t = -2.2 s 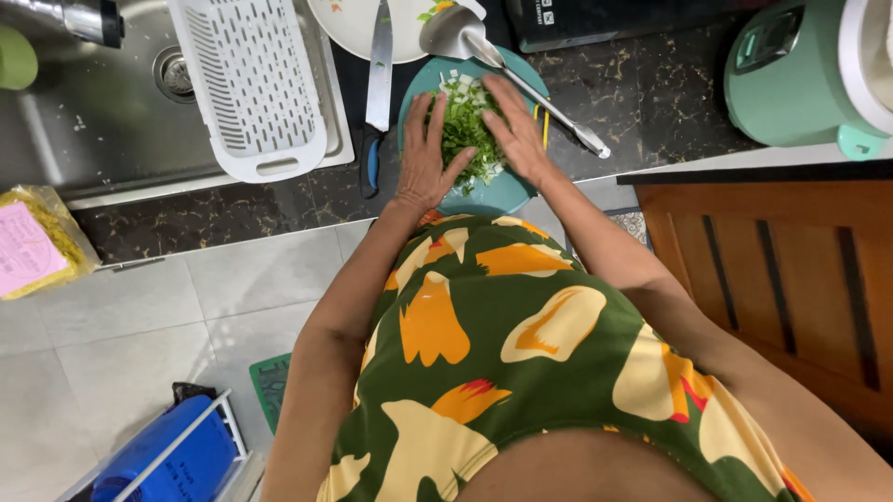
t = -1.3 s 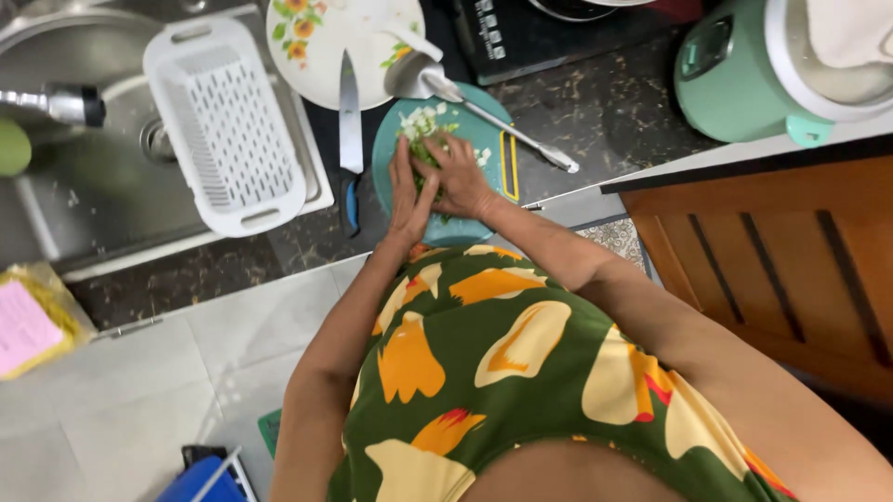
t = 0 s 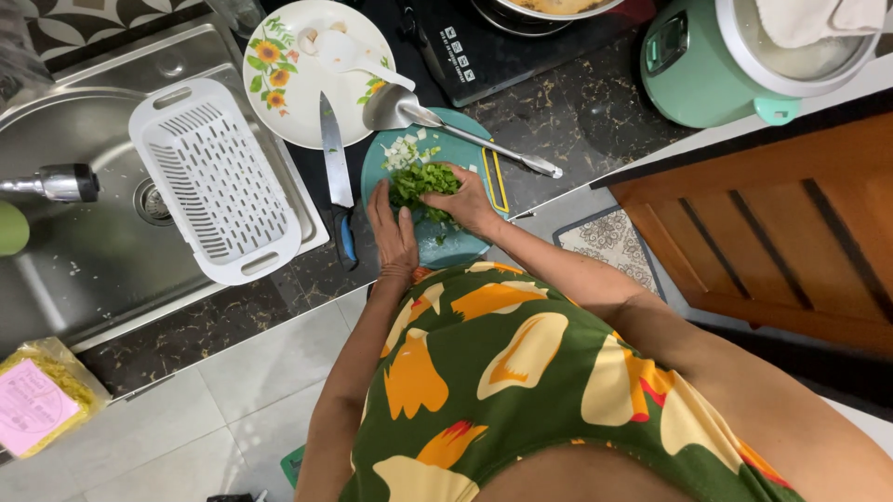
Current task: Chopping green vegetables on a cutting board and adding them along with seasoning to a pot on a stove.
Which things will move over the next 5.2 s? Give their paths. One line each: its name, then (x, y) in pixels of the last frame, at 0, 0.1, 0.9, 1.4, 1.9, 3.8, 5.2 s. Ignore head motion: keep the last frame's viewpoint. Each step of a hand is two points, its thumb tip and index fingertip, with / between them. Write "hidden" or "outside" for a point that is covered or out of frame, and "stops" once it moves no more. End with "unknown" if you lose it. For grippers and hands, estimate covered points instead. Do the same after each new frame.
left hand: (400, 209)/(386, 182) (399, 207)/(385, 180) (395, 208)/(382, 182) (397, 209)/(383, 182) (398, 210)/(384, 183) (403, 209)/(397, 186) (417, 212)/(412, 188)

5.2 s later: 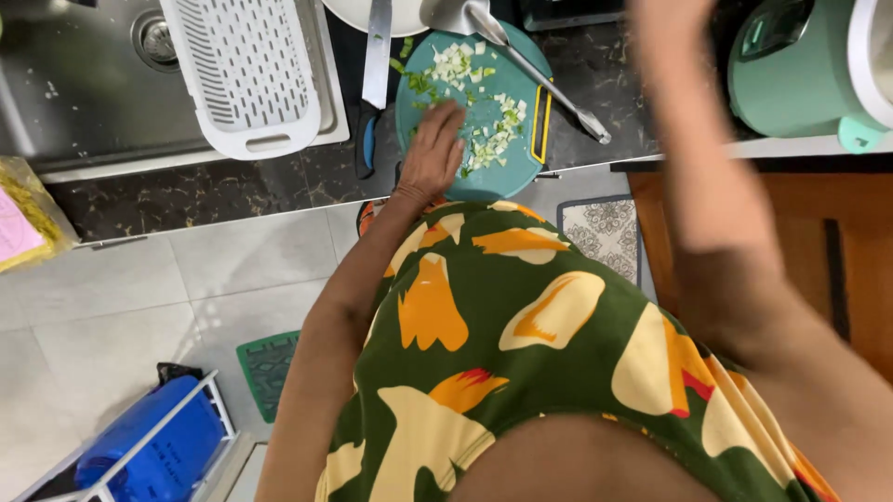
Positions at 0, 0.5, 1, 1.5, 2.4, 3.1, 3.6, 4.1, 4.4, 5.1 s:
chopped green vegetables: (472, 112) (467, 110) (455, 110) (459, 126) (451, 117) (498, 135) (477, 120) (475, 124) (474, 125) (435, 113)
left hand: (461, 141)/(464, 112) (398, 95)/(410, 55) (407, 60)/(413, 39) (397, 63)/(404, 68) (411, 66)/(407, 69) (520, 112)/(515, 104) (450, 167)/(419, 104) (448, 120)/(442, 84) (426, 110)/(456, 54) (410, 124)/(428, 84)
right hand: (606, 0)/outside (486, 129)/(512, 81) (449, 88)/(457, 49) (468, 179)/(488, 111) (435, 120)/(442, 109) (489, 71)/(478, 85) unknown

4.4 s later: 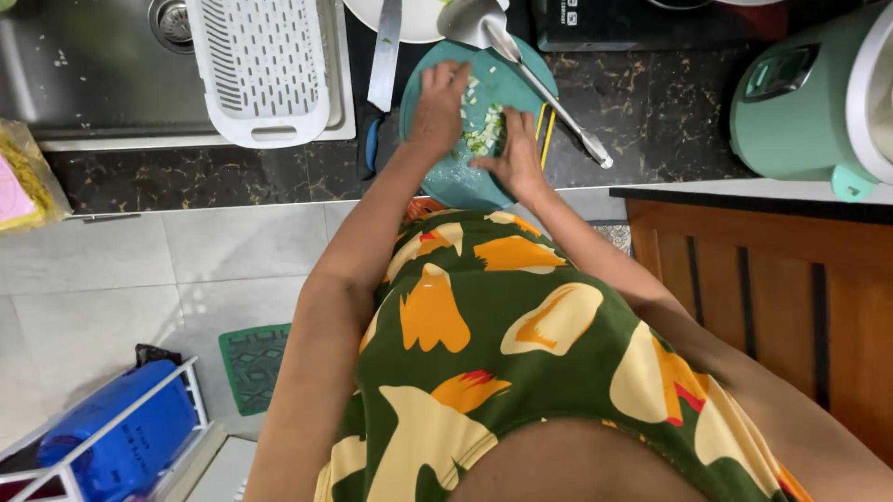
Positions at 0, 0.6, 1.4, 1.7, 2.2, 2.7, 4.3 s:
chopped green vegetables: (483, 134) (446, 119) hidden hidden hidden hidden hidden
metal spatula: (520, 67) (520, 67) (520, 67) (520, 67) (524, 62) (521, 27) (521, 27)
left hand: (436, 115)/(471, 63) (419, 127)/(441, 89) (503, 143)/(480, 73) (510, 129)/(500, 79) (489, 155)/(480, 104) (474, 158)/(464, 104) (509, 170)/(519, 155)
right hand: (469, 163)/(504, 106) (444, 125)/(454, 91) outside/(649, 6) outside/(662, 4) (524, 112)/(524, 81) (510, 118)/(479, 82) (627, 38)/(639, 34)

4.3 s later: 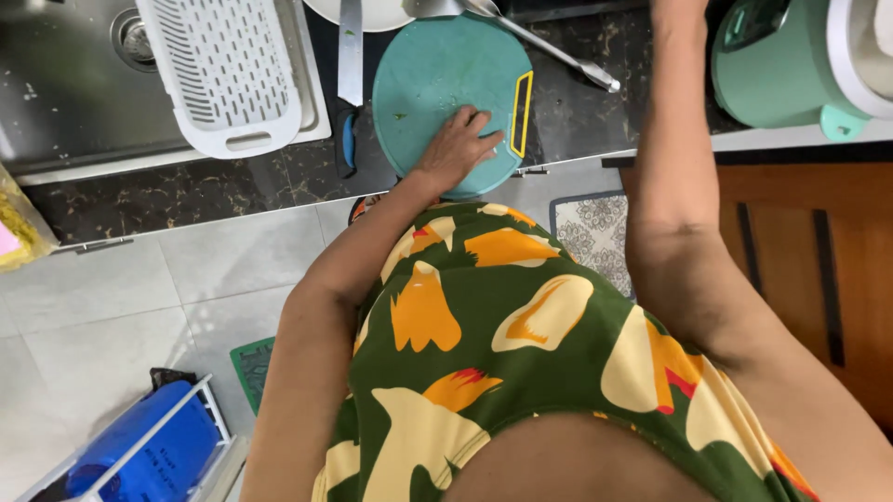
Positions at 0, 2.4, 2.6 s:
left hand: (489, 152)/(497, 136) outside outside

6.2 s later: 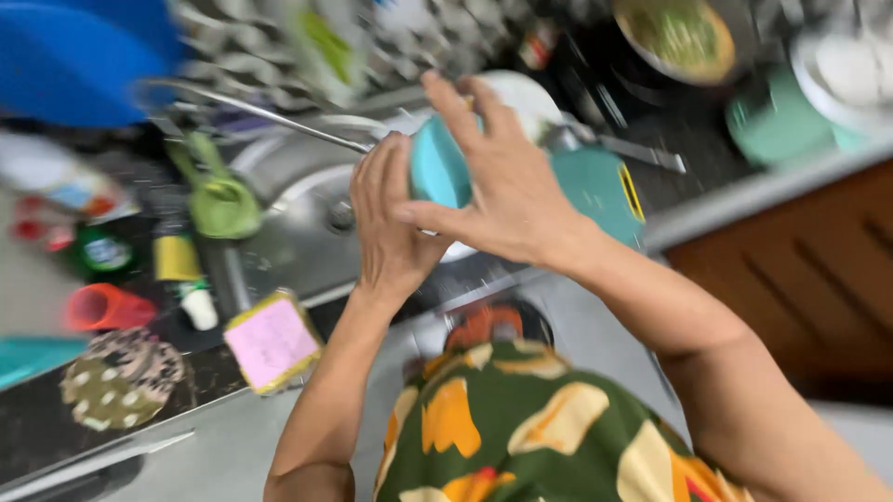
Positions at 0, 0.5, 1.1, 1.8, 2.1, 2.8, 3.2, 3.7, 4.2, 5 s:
clear plastic jar of seasoning sachets: (426, 174) (617, 237) (704, 230) (695, 175) stops
light blue jar lid: (441, 160) (600, 237) (784, 206) (711, 178) stops
yellow seasoning sachet: hidden hidden hidden hidden hidden (804, 103) (797, 103) (719, 149) (678, 181) (645, 184)
left hand: (458, 216)/(400, 149) (667, 255)/(648, 202) (728, 204)/(742, 191) (741, 182)/(717, 135) (746, 178)/(718, 133) (806, 116)/(792, 98) (795, 115)/(792, 103) (736, 153)/(724, 152) (687, 173)/(678, 176) (651, 182)/(640, 182)
right hand: (398, 213)/(428, 79) (675, 218)/(663, 176) outside/(860, 97) (771, 128)/(774, 119) (762, 138)/(752, 131) (822, 92)/(823, 90) (806, 102)/(811, 97) (731, 154)/(732, 141) (685, 174)/(683, 166) (666, 171)/(664, 152)

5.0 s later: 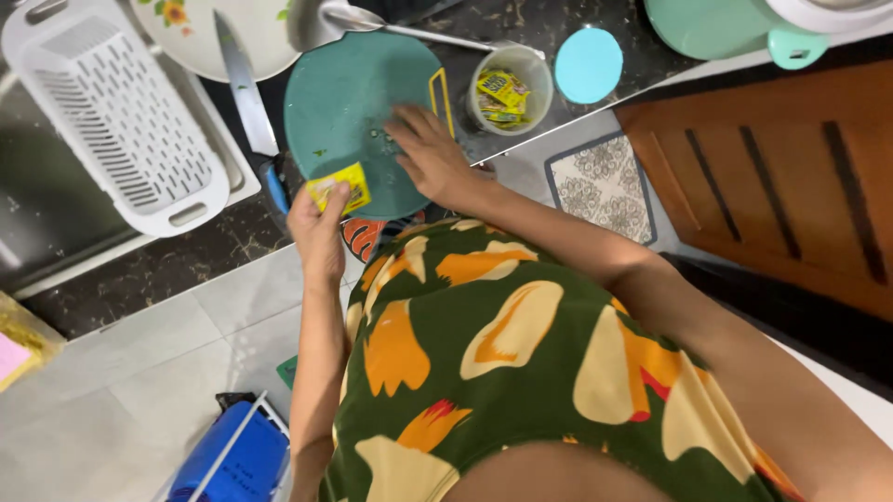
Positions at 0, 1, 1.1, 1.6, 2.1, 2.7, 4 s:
yellow seasoning sachet: (339, 190) (356, 192) (359, 184) (360, 186) (353, 189) (286, 224) (221, 232)
left hand: (347, 187)/(336, 182) (357, 188)/(351, 183) (359, 180)/(353, 182) (362, 181)/(356, 178) (354, 184)/(350, 183) (274, 219)/(277, 209) (209, 225)/(197, 218)
right hand: (396, 150)/(383, 121) (484, 82)/(480, 97) (509, 82)/(510, 89) (528, 93)/(537, 109) (527, 74)/(530, 86) (300, 177)/(293, 172) (292, 187)/(303, 168)

